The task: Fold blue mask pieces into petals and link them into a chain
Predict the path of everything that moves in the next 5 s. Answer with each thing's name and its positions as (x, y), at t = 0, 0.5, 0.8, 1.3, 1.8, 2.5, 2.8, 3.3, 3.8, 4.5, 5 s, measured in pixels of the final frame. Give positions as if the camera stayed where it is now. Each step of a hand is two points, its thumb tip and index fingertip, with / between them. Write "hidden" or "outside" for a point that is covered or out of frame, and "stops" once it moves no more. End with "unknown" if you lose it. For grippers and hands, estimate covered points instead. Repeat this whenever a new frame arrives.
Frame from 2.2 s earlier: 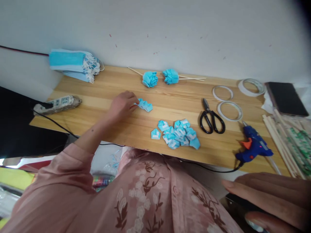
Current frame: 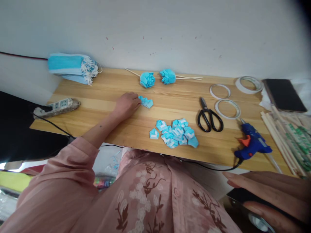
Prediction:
chain of linked blue petals: (145, 102) (137, 105) (136, 104) (133, 103) stops
folded blue mask petal: hidden hidden hidden hidden (164, 118) (167, 100) (163, 97) (166, 101) (164, 98) (164, 102) (162, 97)
left hand: (141, 102)/(138, 106) (132, 107)/(129, 110) (132, 107)/(131, 109) (136, 110)/(134, 113) (154, 119)/(153, 120) (172, 94)/(164, 102) (167, 102)/(161, 104) (168, 105)/(162, 108) (166, 101)/(161, 104) (167, 104)/(162, 107) (164, 99)/(161, 102)

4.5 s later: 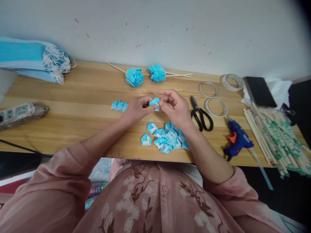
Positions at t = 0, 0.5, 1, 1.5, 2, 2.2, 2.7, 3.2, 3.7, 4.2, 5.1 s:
folded blue mask petal: (155, 104) (152, 99) (153, 100) (153, 101) (152, 98) (151, 94) (154, 95) (157, 101) (159, 100) stops
small white tape backing strip: hidden hidden hidden hidden (164, 95) (166, 109) hidden hidden hidden hidden hidden
left hand: (158, 106)/(153, 109) (154, 101)/(151, 103) (158, 102)/(153, 105) (156, 103)/(153, 105) (154, 100)/(150, 103) (153, 96)/(149, 101) (156, 96)/(152, 101) (161, 103)/(155, 108) (160, 104)/(153, 108) (159, 105)/(154, 108) (160, 107)/(157, 110)
right hand: (158, 101)/(158, 94) (160, 101)/(157, 103) (159, 102)/(156, 104) (160, 101)/(157, 104) (167, 96)/(165, 100) (171, 110)/(170, 116) (157, 182)/(152, 184) (174, 118)/(170, 113) (161, 105)/(166, 106) (163, 105)/(167, 107) (162, 108)/(161, 109)

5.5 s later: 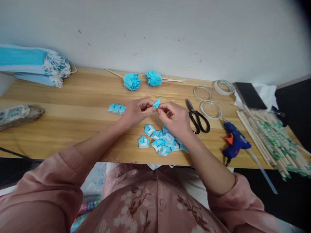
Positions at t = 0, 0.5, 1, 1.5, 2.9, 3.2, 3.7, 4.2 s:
right hand: (159, 110)/(157, 112) (159, 110)/(156, 111) (160, 109)/(155, 112) (165, 104)/(166, 99) (161, 108)/(160, 96) (160, 109)/(159, 97) (167, 104)/(165, 104) (160, 109)/(159, 111)

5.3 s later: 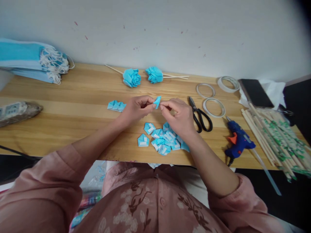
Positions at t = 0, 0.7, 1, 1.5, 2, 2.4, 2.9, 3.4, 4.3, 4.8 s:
folded blue mask petal: (157, 102) (155, 97) (155, 98) (165, 110) (164, 122) (163, 107) (141, 106) (136, 110) (132, 110) (132, 110)
left hand: (159, 107)/(156, 109) (152, 102)/(148, 105) (151, 101)/(147, 104) (158, 111)/(155, 114) (158, 123)/(154, 126) (122, 103)/(127, 103) (118, 112)/(121, 113) (120, 112)/(120, 118) stops
right hand: (162, 107)/(158, 110) (172, 101)/(169, 104) (184, 146)/(181, 152) (167, 185)/(163, 175) (170, 119)/(169, 121) (166, 105)/(172, 110) (142, 104)/(147, 107) (138, 107)/(144, 110) (135, 108)/(141, 110) (136, 108)/(141, 110)

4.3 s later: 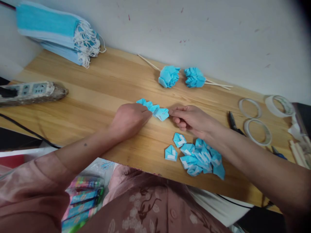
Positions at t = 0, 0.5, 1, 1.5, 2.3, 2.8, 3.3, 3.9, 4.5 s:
chain of linked blue petals: (149, 106) (149, 107) (149, 107) (149, 107) (150, 108) (149, 108) (150, 107) (148, 115) (151, 115)
left hand: (148, 115)/(143, 119) (147, 115)/(142, 119) (147, 115)/(142, 119) (147, 115)/(142, 119) (147, 115)/(142, 119) (147, 115)/(143, 118) (149, 111)/(146, 116) (141, 99)/(142, 101) (143, 115)/(147, 97)
right hand: (166, 113)/(174, 117) (166, 113)/(174, 117) (166, 112)/(171, 117) (165, 112)/(172, 117) (171, 107)/(171, 107) (168, 117)/(154, 118) (162, 117)/(154, 119) (173, 114)/(160, 119) (245, 143)/(230, 139)

